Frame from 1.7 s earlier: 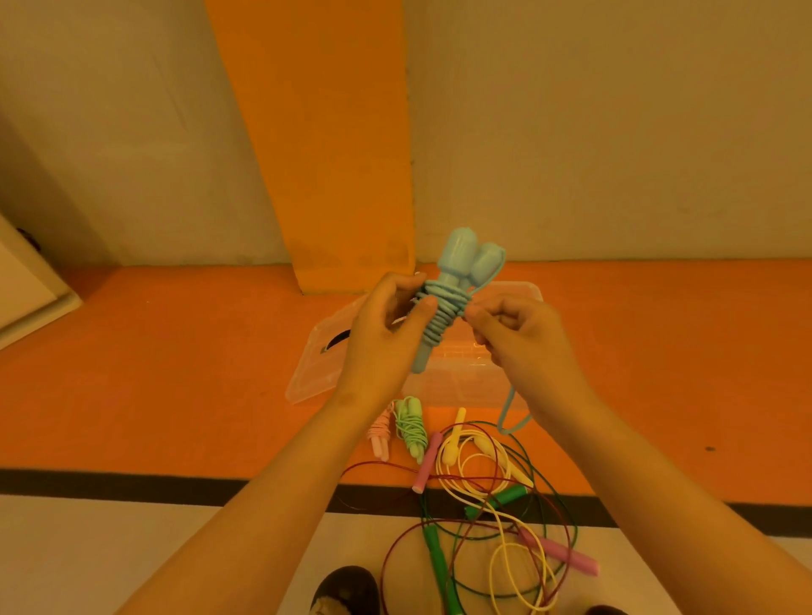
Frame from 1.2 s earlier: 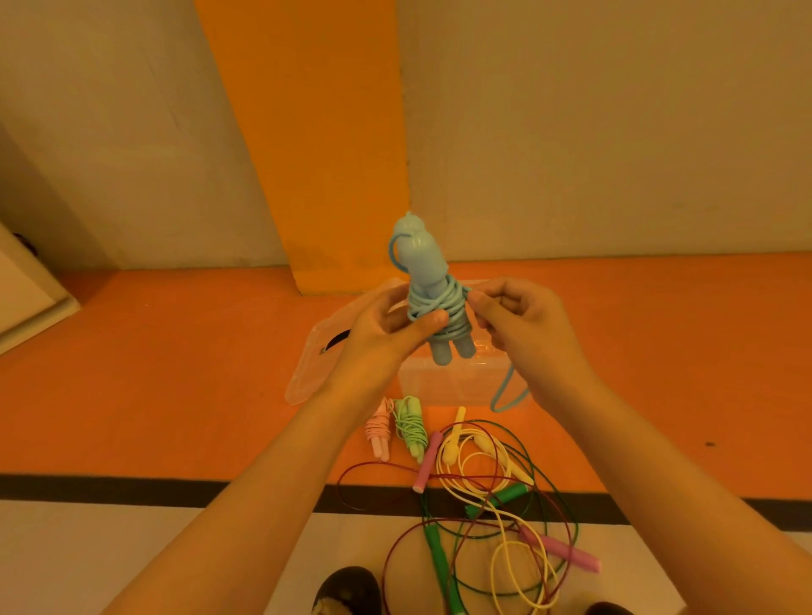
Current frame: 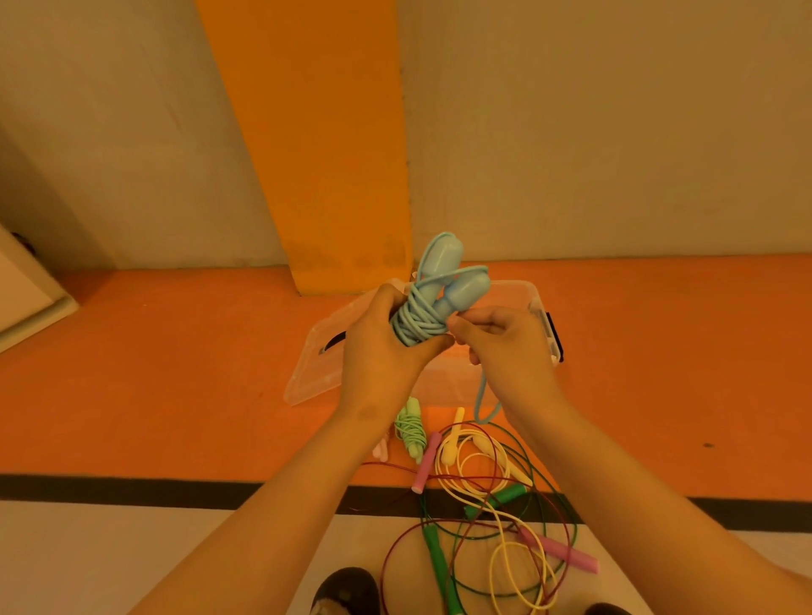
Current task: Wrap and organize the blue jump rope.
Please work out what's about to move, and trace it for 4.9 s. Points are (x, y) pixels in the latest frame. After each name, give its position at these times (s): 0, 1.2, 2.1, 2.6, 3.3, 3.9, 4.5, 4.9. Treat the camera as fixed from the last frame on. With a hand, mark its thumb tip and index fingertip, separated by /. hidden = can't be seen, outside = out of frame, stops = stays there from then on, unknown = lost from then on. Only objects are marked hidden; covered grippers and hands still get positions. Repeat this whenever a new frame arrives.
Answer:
light blue jump rope: (424, 308) (425, 315) (385, 315) (399, 321) (395, 326) (441, 347) (467, 350) (473, 352)
left hand: (457, 339)/(418, 319) (473, 328)/(429, 298) (418, 328)/(399, 306) (432, 327)/(420, 316) (431, 332)/(415, 322) (472, 374)/(445, 347) (503, 366)/(475, 352) (499, 353)/(484, 348)
right hand: (451, 313)/(453, 324) (459, 312)/(461, 291) (472, 349)/(477, 333) (485, 330)/(496, 346) (496, 331)/(500, 346) (480, 338)/(474, 314) (485, 311)/(491, 278) (499, 301)/(515, 277)

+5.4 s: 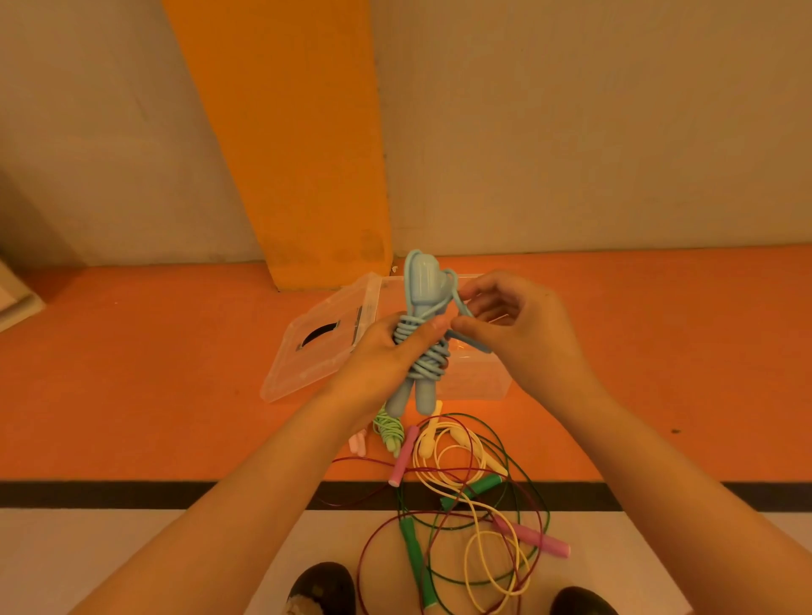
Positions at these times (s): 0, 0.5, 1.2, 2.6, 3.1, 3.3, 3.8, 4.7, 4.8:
light blue jump rope: (422, 334) (429, 335) (430, 347) (438, 351) (435, 346) (436, 347) (430, 341) (426, 349) (424, 351)
left hand: (444, 319)/(449, 328) (452, 325)/(454, 328) (463, 351)/(445, 336) (468, 363)/(449, 343) (464, 354)/(446, 337) (465, 354)/(446, 337) (454, 341)/(442, 339) (452, 342)/(446, 351) (451, 342)/(445, 355)
right hand: (445, 322)/(456, 296) (448, 332)/(456, 318) (453, 314)/(465, 309) (463, 334)/(486, 327) (461, 326)/(489, 313) (459, 326)/(490, 314) (460, 311)/(483, 306) (453, 324)/(453, 313) (451, 323)/(451, 315)

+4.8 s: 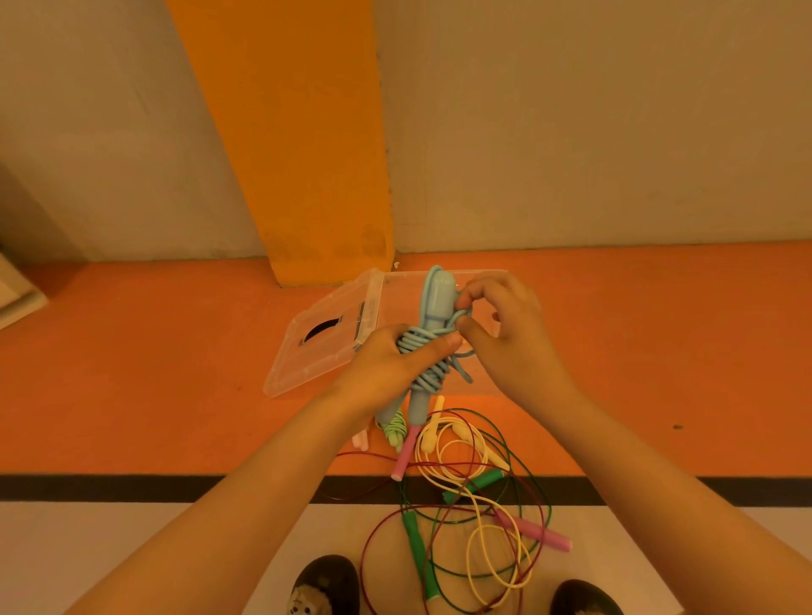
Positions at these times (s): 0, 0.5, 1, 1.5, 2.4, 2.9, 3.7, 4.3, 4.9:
light blue jump rope: (429, 345) (428, 349) (438, 349) (439, 363) (446, 359) (429, 336) (428, 330) (422, 334) (420, 329)
left hand: (456, 336)/(449, 349) (457, 345)/(452, 359) (471, 346)/(463, 359) (473, 354)/(466, 373) (480, 379)/(465, 372) (457, 338)/(457, 344) (456, 322)/(466, 324) (452, 317)/(462, 321) (443, 293)/(462, 309)
right hand: (455, 317)/(455, 309) (459, 306)/(458, 299) (481, 281)/(476, 271) (451, 332)/(455, 308) (472, 270)/(486, 294) (461, 283)/(471, 273) (446, 301)/(446, 281) (444, 306)/(434, 286) (438, 307)/(430, 273)

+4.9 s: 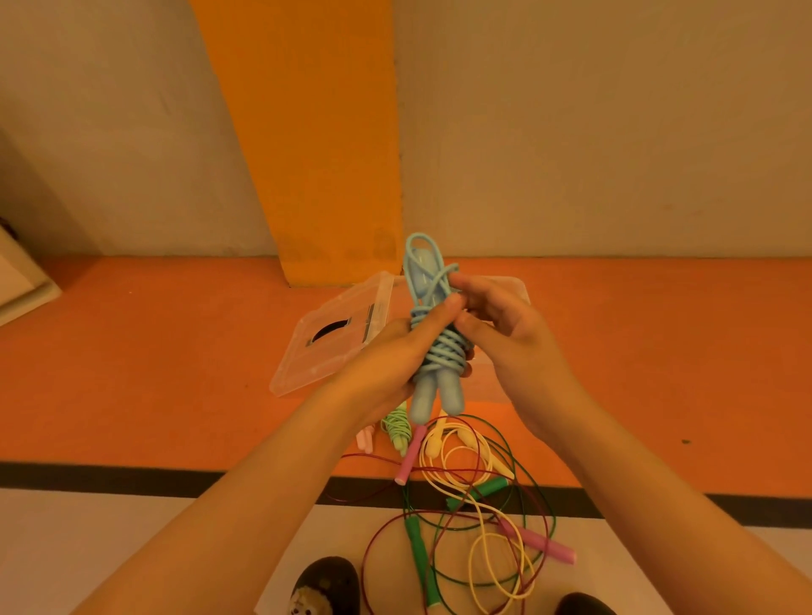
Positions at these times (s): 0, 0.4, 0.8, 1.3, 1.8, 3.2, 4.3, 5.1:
light blue jump rope: (436, 334) (438, 327) (446, 330) (438, 321) (441, 324) (433, 329) (425, 298) (426, 297)
left hand: (462, 299)/(479, 316) (457, 288)/(474, 309) (456, 289)/(482, 321) (452, 291)/(471, 315) (461, 295)/(470, 325) (455, 292)/(474, 323) (425, 247)/(460, 285) (434, 251)/(456, 284)
right hand: (455, 313)/(449, 278) (457, 303)/(458, 289) (463, 306)/(463, 287) (467, 298)/(451, 285) (464, 304)/(461, 299) (443, 307)/(459, 307) (443, 282)/(449, 279) (457, 270)/(458, 264)

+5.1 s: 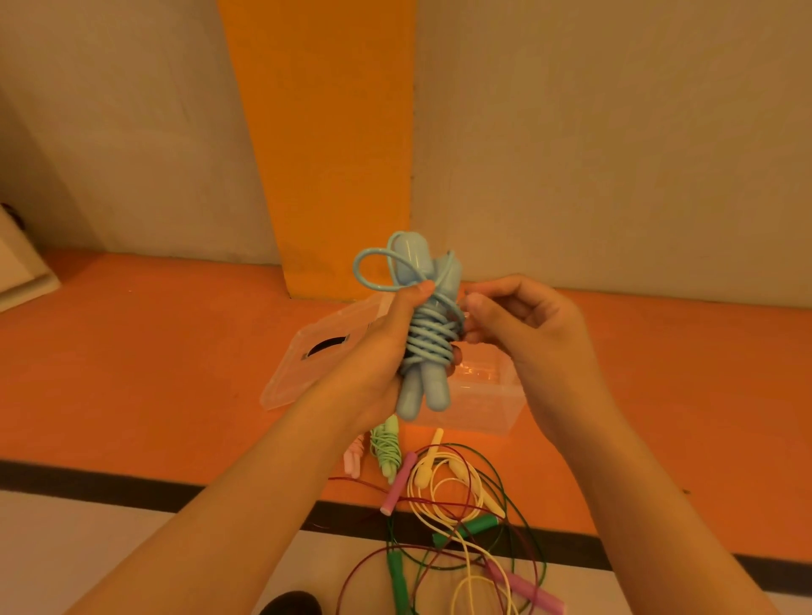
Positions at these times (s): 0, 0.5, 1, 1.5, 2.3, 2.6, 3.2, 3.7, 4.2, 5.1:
light blue jump rope: (429, 327) (430, 340) (450, 347) (465, 345) (481, 340) (490, 340) (478, 348) (467, 345) (471, 334) (492, 342)
left hand: (441, 280)/(462, 316) (449, 296)/(457, 329) (460, 310)/(446, 289) (454, 316)/(462, 311) (452, 347)/(447, 362) (458, 359)/(454, 395) (440, 361)/(455, 370) (461, 326)/(427, 365) (448, 312)/(458, 341) (492, 356)/(466, 390)
right hand: (464, 303)/(466, 296) (453, 314)/(416, 321) (465, 313)/(432, 324) (458, 315)/(457, 317) (459, 342)/(496, 326) (465, 339)/(505, 319) (489, 325)/(496, 335) (462, 339)/(477, 318) (478, 328)/(473, 319) (487, 331)/(509, 340)

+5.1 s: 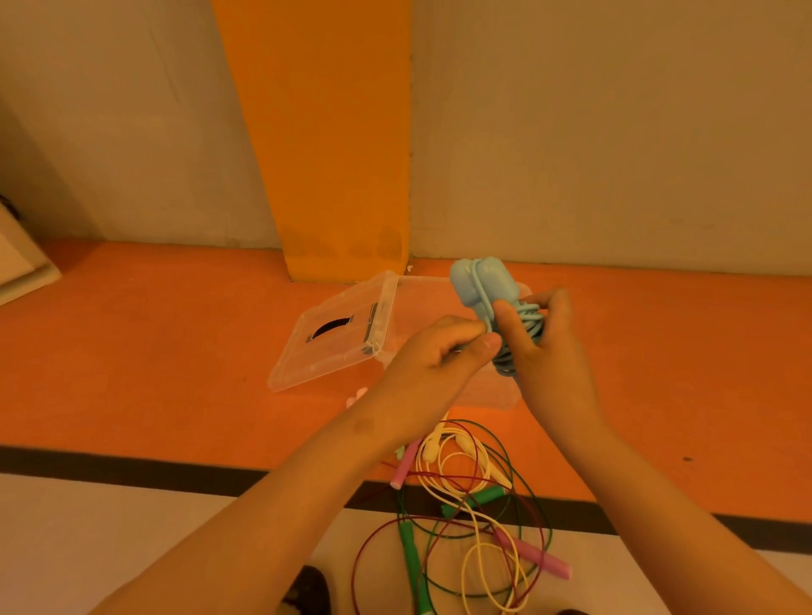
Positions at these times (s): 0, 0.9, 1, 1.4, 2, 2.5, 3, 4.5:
light blue jump rope: (502, 314) (506, 324) (510, 319) (505, 322) (485, 325) (480, 327) (464, 321) (485, 338)
left hand: (504, 327)/(477, 363) (469, 299)/(474, 332) (469, 299)/(464, 300) (498, 308)/(474, 316) (470, 304)/(485, 308) (469, 313)/(468, 309) (466, 301)/(456, 300) (462, 295)/(473, 298)
right hand: (497, 304)/(519, 312) (500, 282)/(518, 318) (513, 279)/(518, 311) (511, 282)/(519, 319) (493, 302)/(494, 319) (484, 296)/(476, 304) (476, 313)/(469, 295) (470, 304)/(472, 283)

